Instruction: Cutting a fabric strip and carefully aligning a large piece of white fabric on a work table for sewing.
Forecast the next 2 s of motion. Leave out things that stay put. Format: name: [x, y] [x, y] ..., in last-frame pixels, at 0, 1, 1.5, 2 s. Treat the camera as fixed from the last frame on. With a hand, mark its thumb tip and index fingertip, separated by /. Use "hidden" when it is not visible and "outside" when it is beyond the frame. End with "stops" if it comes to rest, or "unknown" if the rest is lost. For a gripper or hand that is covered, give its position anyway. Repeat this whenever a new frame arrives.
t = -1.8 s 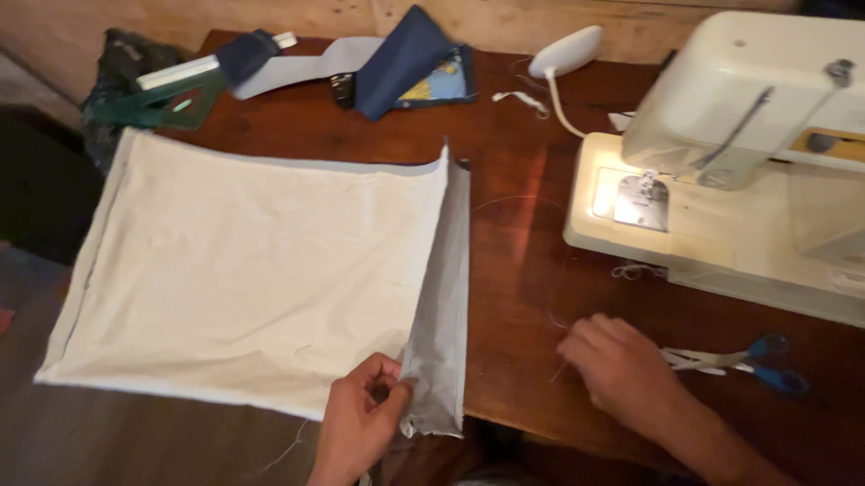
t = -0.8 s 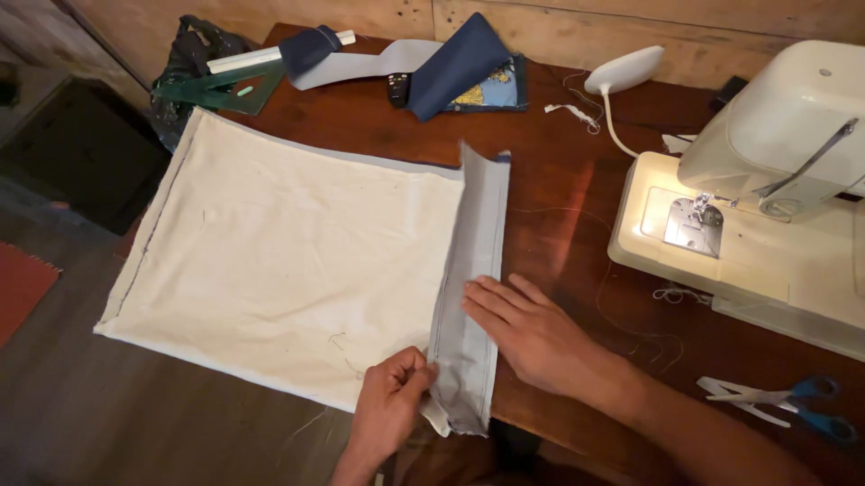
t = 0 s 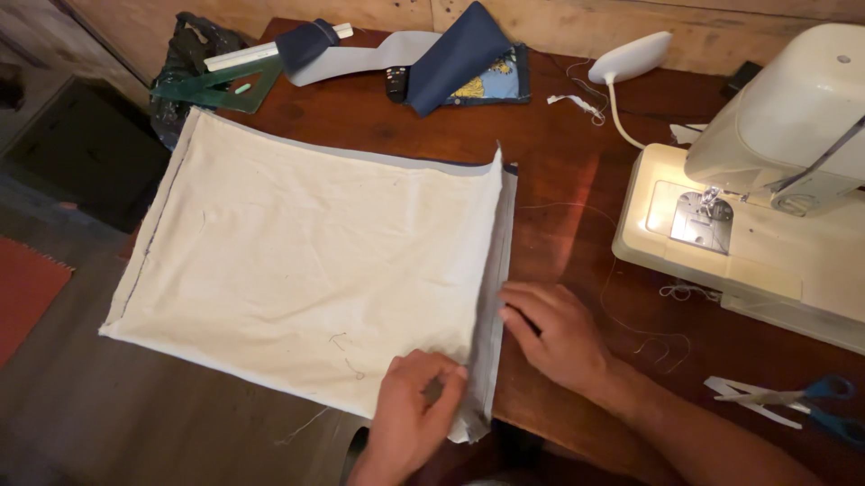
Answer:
white fabric bag with navy inner layer: [318, 263] [391, 294] [396, 128] [405, 199]
left hand: [462, 372]/[465, 394] [225, 164]/[204, 154] outside [38, 35]/[6, 23]
right hand: [501, 314]/[499, 300] [518, 202]/[541, 204] [670, 26]/[692, 16] [657, 154]/[677, 49]

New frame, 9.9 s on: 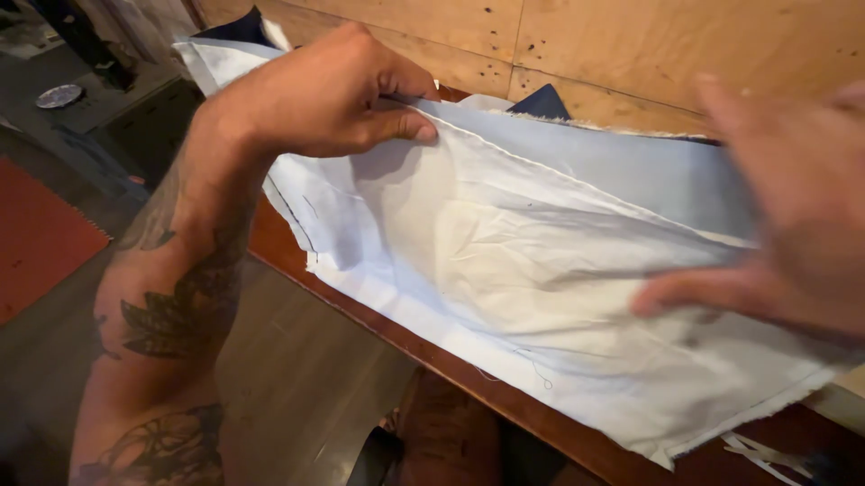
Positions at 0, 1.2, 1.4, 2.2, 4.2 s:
white fabric bag with navy inner layer: [527, 263] [543, 222] [548, 228] [558, 247] [470, 233]
left hand: [436, 138]/[398, 131] [395, 27]/[398, 16] unknown
right hand: [644, 308]/[699, 81] [653, 84]/[682, 73] [613, 108]/[646, 112] [653, 147]/[669, 139] [430, 383]/[430, 393]

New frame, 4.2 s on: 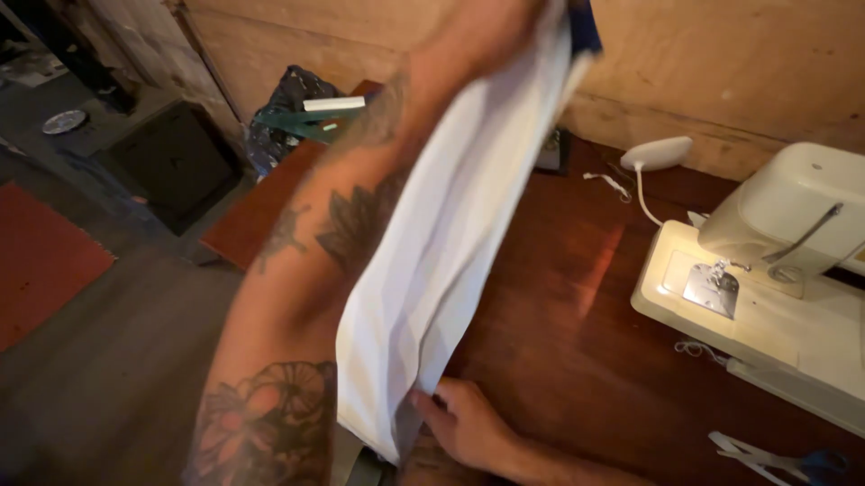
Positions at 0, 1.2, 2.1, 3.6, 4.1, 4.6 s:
white fabric bag with navy inner layer: [446, 243] [409, 247] [449, 258] [439, 285] [453, 292] [462, 287]
left hand: [541, 41]/[592, 33] [421, 418]/[424, 392] [527, 444]/[537, 420] [581, 136]/[575, 143] [578, 153]/[576, 158] [570, 173]/[589, 173]
right hand: [414, 394]/[415, 404] [574, 173]/[577, 169] [564, 363]/[560, 325] unknown

